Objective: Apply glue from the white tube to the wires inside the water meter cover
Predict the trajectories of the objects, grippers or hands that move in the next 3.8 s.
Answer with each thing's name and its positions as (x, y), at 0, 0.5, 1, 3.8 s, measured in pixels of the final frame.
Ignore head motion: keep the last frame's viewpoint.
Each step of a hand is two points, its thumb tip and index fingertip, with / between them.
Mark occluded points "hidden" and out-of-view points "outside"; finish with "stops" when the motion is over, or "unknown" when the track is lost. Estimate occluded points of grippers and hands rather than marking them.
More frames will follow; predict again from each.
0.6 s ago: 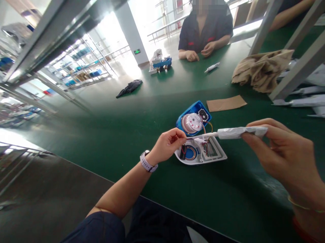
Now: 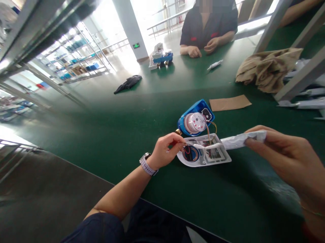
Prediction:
white glue tube: (239, 141) (230, 147) (225, 148) (275, 155)
left hand: (184, 144)/(184, 144) (183, 152)/(185, 153) (180, 156)/(185, 159) (182, 151)/(183, 152)
right hand: (242, 140)/(239, 142) (235, 144)/(231, 147) (227, 146)/(225, 148) (277, 162)/(275, 165)

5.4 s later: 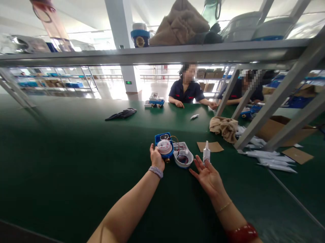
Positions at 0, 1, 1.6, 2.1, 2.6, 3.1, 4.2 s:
white glue tube: (207, 154) (220, 157) (234, 159) (233, 165) (230, 167) (235, 164) (216, 162)
blue water meter body: (164, 146) (176, 113) stops
white meter cover with wires: (182, 155) (181, 118) stops
left hand: (157, 147)/(152, 143) (164, 116)/(162, 117) (199, 182)/(209, 187) (185, 166)/(222, 178) (230, 215)/(199, 160) (229, 209)/(205, 167) (232, 221)/(204, 162)
right hand: (205, 159)/(204, 157) (221, 165)/(219, 167) (228, 162)/(228, 163) (227, 169)/(224, 164) (224, 174)/(220, 167) (229, 166)/(226, 162) (210, 181)/(208, 187)

